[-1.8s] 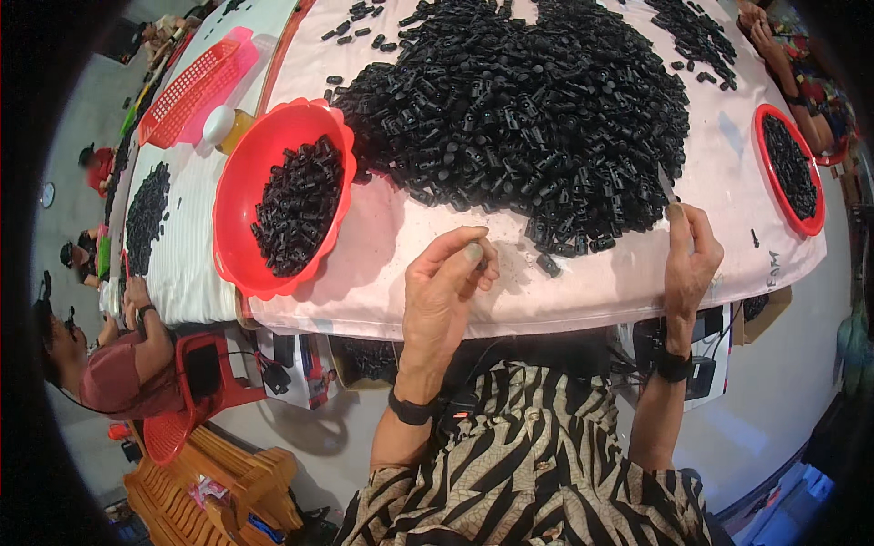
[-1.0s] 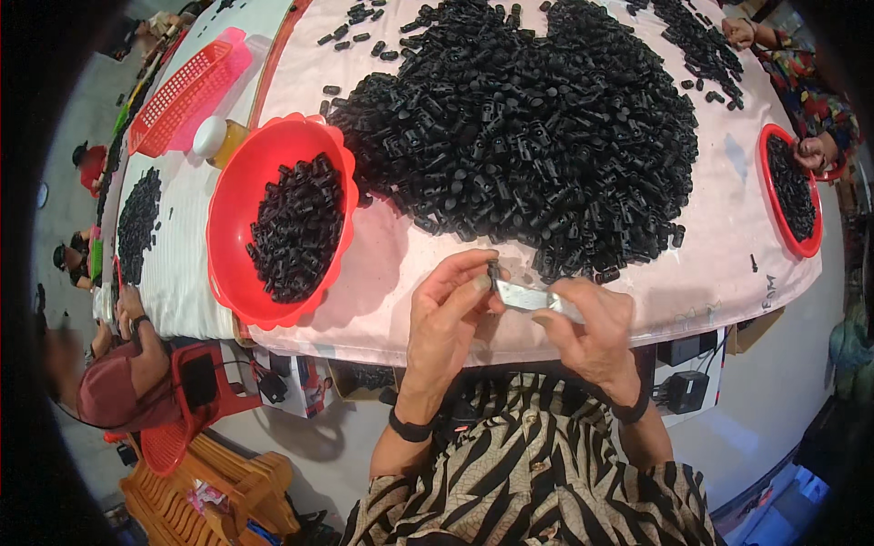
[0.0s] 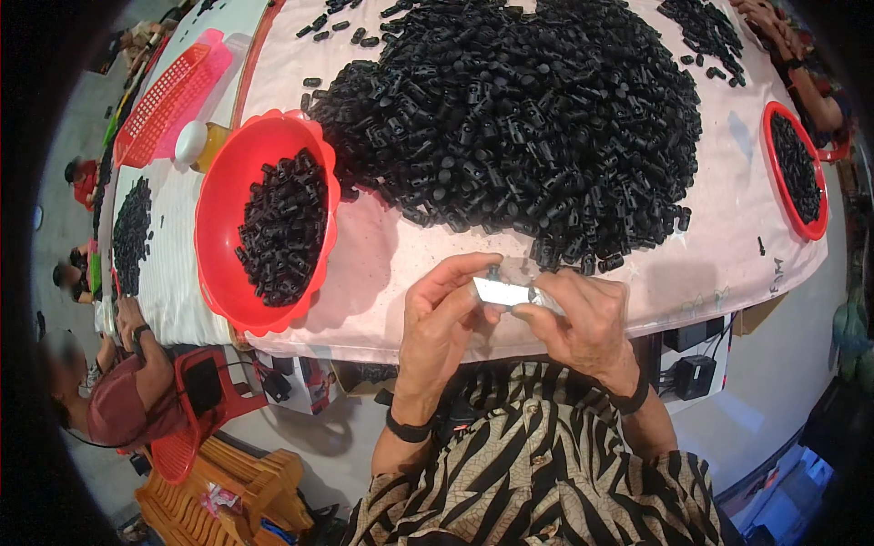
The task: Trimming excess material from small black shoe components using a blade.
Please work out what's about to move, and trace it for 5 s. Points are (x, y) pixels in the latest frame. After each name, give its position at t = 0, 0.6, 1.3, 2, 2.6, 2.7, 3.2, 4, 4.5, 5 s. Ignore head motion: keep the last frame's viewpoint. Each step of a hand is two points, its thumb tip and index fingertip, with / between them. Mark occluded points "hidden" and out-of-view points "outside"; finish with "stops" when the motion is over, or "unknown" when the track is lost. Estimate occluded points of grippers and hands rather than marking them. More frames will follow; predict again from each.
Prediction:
metal trimming blade: (509, 293) (547, 279) (542, 278) (543, 278) (539, 280) (540, 280) (538, 280) (540, 278) (535, 276) (549, 277)
small black plastic shoe component: (493, 273) (487, 277) (487, 278) (496, 278) (498, 284) (497, 283) (501, 281) (453, 273) (453, 273) hidden
left hand: (475, 291)/(492, 257) (472, 281)/(484, 257) (486, 297)/(485, 269) (484, 291)/(488, 272) (492, 295)/(483, 280) (492, 295)/(484, 279) (485, 288)/(491, 273) (440, 276)/(450, 246) (452, 276)/(458, 260) (438, 278)/(443, 270)
right hand: (520, 306)/(540, 288) (551, 292)/(572, 272) (545, 294)/(567, 273) (549, 293)/(567, 272) (542, 296)/(565, 271) (542, 296)/(564, 271) (541, 296)/(563, 272) (544, 292)/(563, 272) (540, 291)/(559, 271) (552, 293)/(566, 271)

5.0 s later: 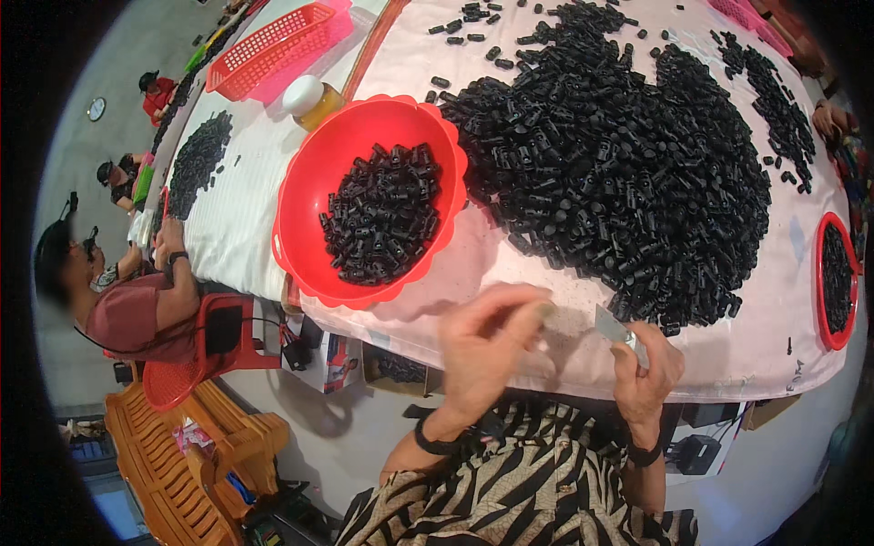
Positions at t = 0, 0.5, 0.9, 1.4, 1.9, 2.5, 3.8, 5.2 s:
metal trimming blade: (615, 328) (654, 332) (658, 338) (650, 335) (619, 330) (608, 326) (596, 330) (577, 332)
small black plastic shoe component: hidden (619, 338) (618, 335) (582, 319) (555, 305) (544, 300) (547, 304) hidden
left hand: (529, 302)/(535, 297) (540, 303)/(546, 290) (617, 349)/(617, 328) (579, 341)/(583, 301) (552, 327)/(551, 288) (539, 300)/(545, 280) (541, 310)/(549, 284) (557, 326)/(576, 304)
right hand: (613, 342)/(630, 326) (646, 348)/(652, 335) (656, 353)/(662, 339) (647, 350)/(655, 339) (619, 345)/(633, 333) (607, 343)/(625, 329) (596, 345)/(618, 330) (581, 347)/(604, 327)

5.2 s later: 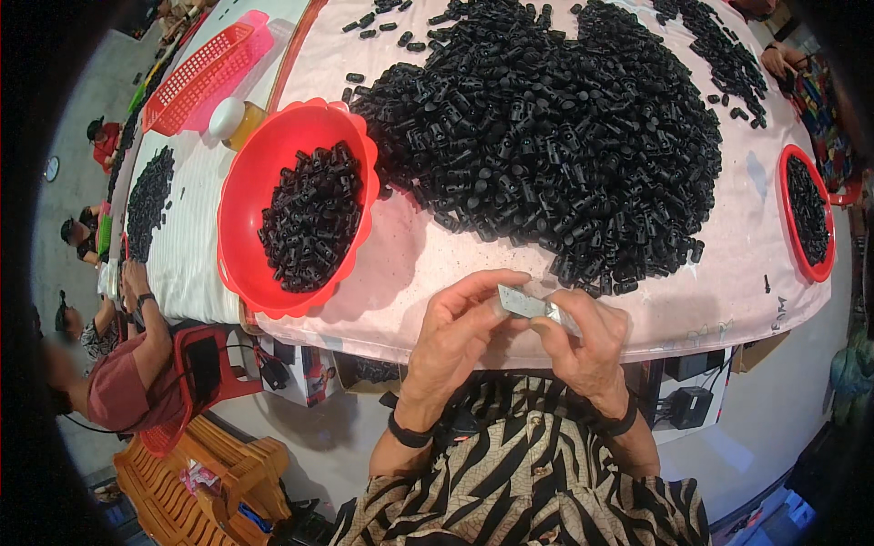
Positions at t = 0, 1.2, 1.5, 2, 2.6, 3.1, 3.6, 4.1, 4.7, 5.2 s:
metal trimming blade: (526, 304) (554, 290) (530, 303) (518, 309) (515, 305) (515, 305) (514, 308) (512, 310) (527, 296) (514, 305)
right hand: (532, 319)/(554, 295) (556, 311)/(568, 295) (542, 316)/(559, 298) (523, 329)/(549, 303) (528, 319)/(549, 302) (528, 319)/(549, 302) unknown

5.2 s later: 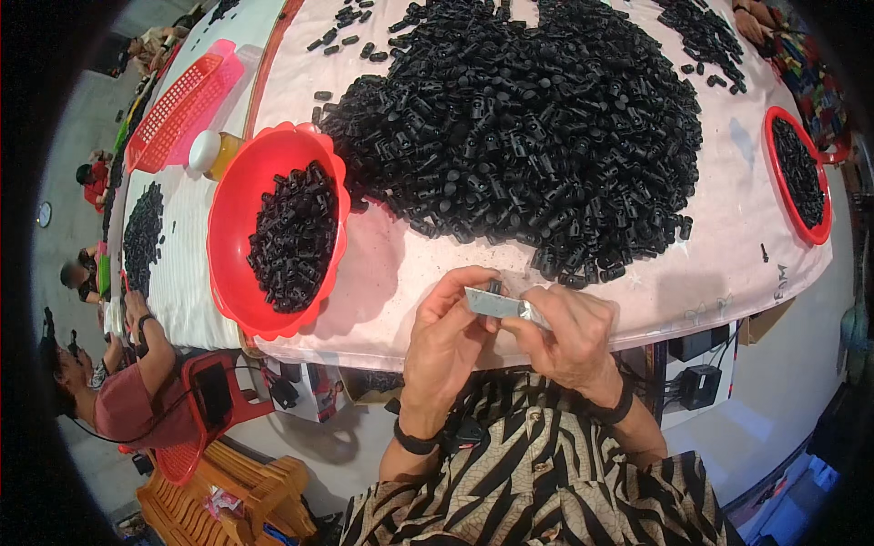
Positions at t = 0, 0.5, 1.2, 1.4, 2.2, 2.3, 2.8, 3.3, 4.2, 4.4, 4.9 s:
metal trimming blade: (497, 304) (516, 286) (531, 278) (537, 280) (597, 257) (599, 259) (590, 262) (591, 263) (578, 266) (550, 285) (510, 312)
small black plastic shoe component: hidden hidden hidden hidden hidden hidden (517, 262) (485, 274) (492, 285) (492, 300) (492, 288)
left hand: (476, 302)/(486, 270) (476, 303)/(488, 271) (478, 296)/(491, 272) (494, 306)/(502, 282) (301, 265)/(284, 249) (441, 274)/(431, 254) (516, 278)/(517, 255) (474, 291)/(474, 270) (490, 299)/(484, 279) (477, 302)/(482, 286) (478, 299)/(488, 270)
right hand: (506, 321)/(530, 296) (522, 301)/(543, 282) (540, 295)/(555, 277) (546, 295)/(558, 279) (601, 276)/(611, 264) (599, 281)/(612, 266) (591, 283)/(604, 272) (590, 283)/(607, 269) (584, 285)/(599, 273) (558, 300)/(569, 285) (524, 325)/(542, 303)

